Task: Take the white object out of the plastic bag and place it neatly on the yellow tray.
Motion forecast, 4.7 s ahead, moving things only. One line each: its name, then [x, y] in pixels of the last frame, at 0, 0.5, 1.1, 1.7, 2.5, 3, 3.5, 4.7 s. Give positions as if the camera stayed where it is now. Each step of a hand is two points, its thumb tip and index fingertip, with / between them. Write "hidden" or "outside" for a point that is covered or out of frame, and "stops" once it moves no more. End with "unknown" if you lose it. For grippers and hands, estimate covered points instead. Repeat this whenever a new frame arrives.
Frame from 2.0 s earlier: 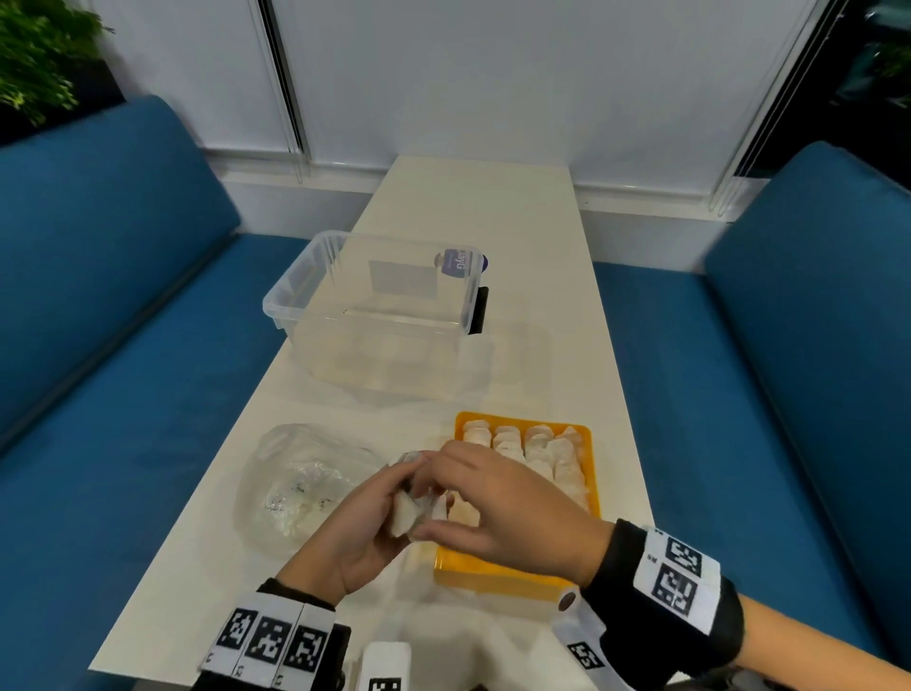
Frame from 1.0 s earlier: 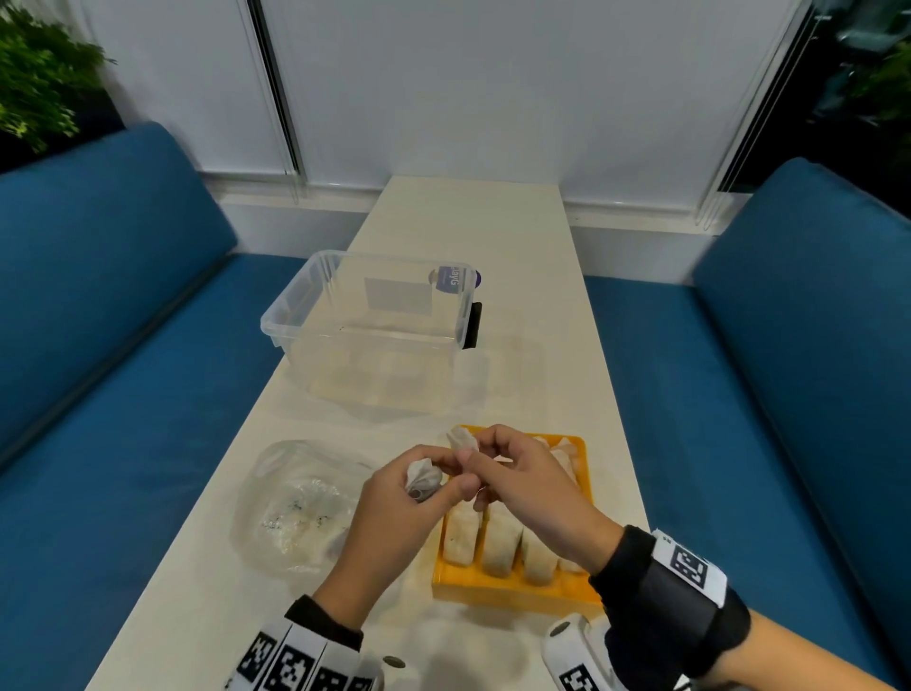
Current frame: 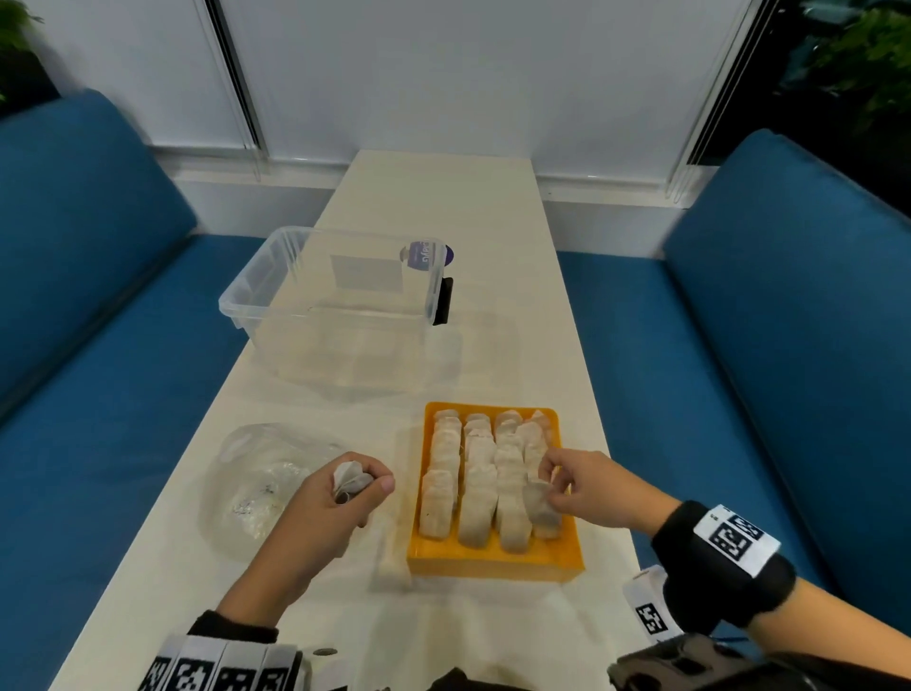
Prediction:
small white pouch: [541, 503] [545, 523] [546, 529] [546, 529] hidden hidden hidden hidden
small white pouch: hidden hidden hidden hidden [362, 507] [444, 511] [431, 525] hidden
small white pouch: hidden hidden hidden hidden hidden [302, 529] [293, 536] [341, 496]
left hand: [392, 478]/[389, 485] [390, 485]/[387, 493] [390, 478]/[391, 485] [404, 474]/[405, 487] [378, 463]/[403, 465] [323, 490]/[338, 480] [315, 492]/[330, 483] [348, 455]/[390, 459]
right hand: [543, 494]/[540, 484] [544, 501]/[544, 504] [558, 509]/[561, 497] [562, 579]/[534, 477] [384, 502]/[375, 498] [435, 497]/[435, 489] [423, 514]/[424, 504] [336, 519]/[338, 490]

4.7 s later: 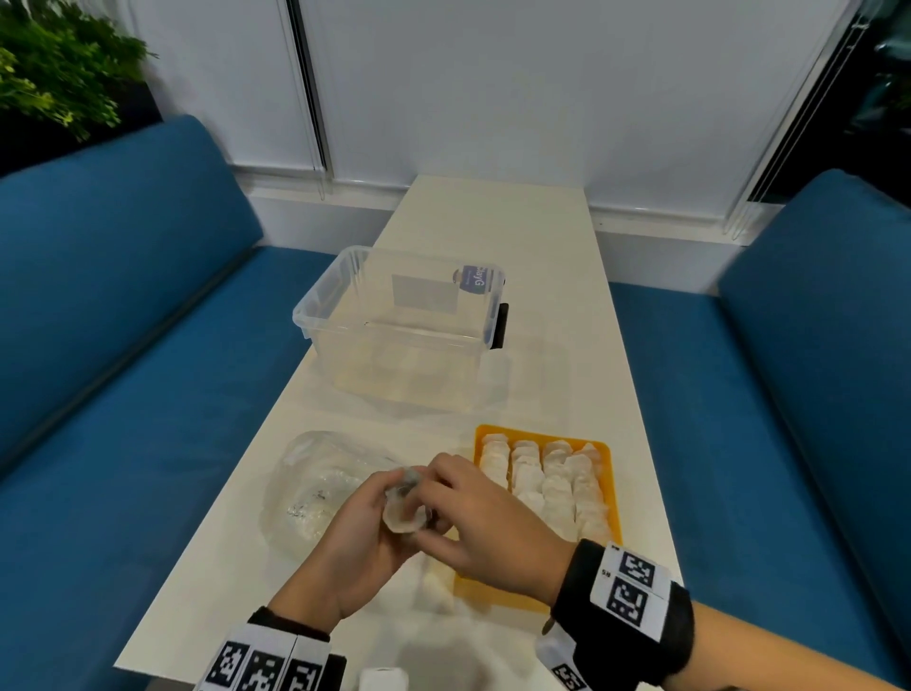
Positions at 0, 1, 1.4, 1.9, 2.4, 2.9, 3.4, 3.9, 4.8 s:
clear plastic zip bag: [325, 493] [325, 493] [325, 493] [325, 493] [325, 493] [325, 493] [325, 493] [325, 493] [348, 513]
small white pouch: [404, 510] [517, 564] stops
small white pouch: hidden [381, 529] [380, 524] [416, 508] [468, 493] [562, 542] [561, 571] stops
small white pouch: hidden hidden hidden hidden hidden hidden [374, 533] [374, 533] [344, 503]
left hand: [412, 470]/[452, 479] [395, 496]/[410, 502] [395, 492]/[409, 499] [401, 456]/[449, 482] [468, 498]/[470, 502] [414, 516]/[427, 518] [331, 539]/[350, 537] [337, 503]/[344, 501] [351, 507]/[346, 495]
right hand: [400, 532]/[401, 504] [515, 560]/[517, 550] [520, 537]/[523, 527] [469, 476]/[471, 465] [466, 477]/[468, 474] [559, 525]/[562, 519] [561, 551]/[568, 548] [511, 515]/[502, 490] [408, 509]/[395, 500]

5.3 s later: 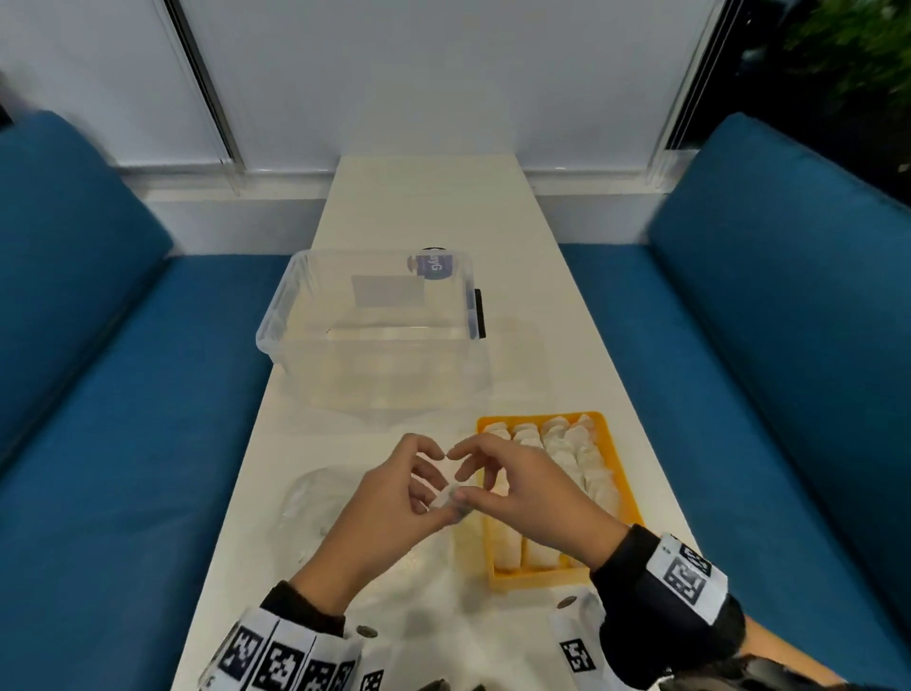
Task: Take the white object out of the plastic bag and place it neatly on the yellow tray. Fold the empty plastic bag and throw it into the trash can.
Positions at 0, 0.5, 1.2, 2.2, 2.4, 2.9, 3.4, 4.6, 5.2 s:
clear plastic zip bag: [330, 520] [330, 520] [330, 520] [362, 520] [365, 544] [381, 519] [380, 485] [378, 470] [361, 476]
small white pouch: [450, 499] [552, 493] [629, 543] hidden hidden hidden hidden hidden hidden
left hand: [470, 503]/[447, 457] [542, 482]/[542, 484] [467, 535]/[476, 535] [450, 553]/[450, 548] [485, 605]/[474, 596] [304, 553]/[318, 532] [270, 537]/[263, 557] [268, 533]/[271, 532] [212, 469]/[252, 441]
right hand: [448, 490]/[441, 453] [551, 488]/[558, 483] [622, 531]/[630, 526] [465, 526]/[466, 488] [444, 525]/[440, 525] [436, 502]/[439, 487] [474, 457]/[485, 463] [487, 448]/[484, 450] [436, 481]/[425, 451]

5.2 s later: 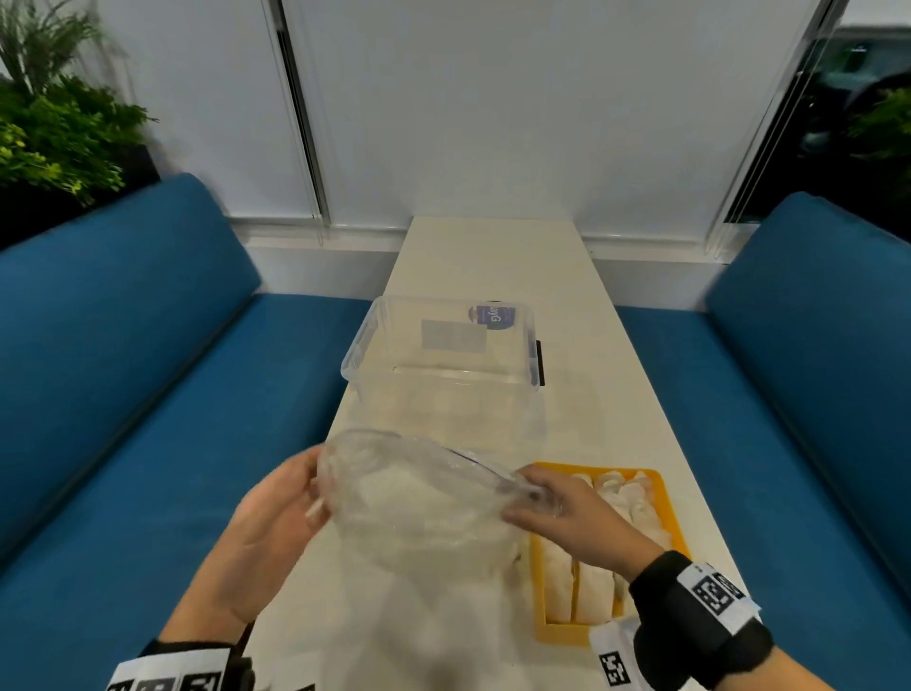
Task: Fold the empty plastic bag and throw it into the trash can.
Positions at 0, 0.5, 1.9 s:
clear plastic zip bag: [424, 502] [448, 517] [412, 548]
left hand: [323, 466]/[344, 452] [432, 502]/[426, 495] [444, 518]/[452, 500]
right hand: [502, 511]/[493, 480] [499, 445]/[507, 412] [415, 603]/[403, 495]

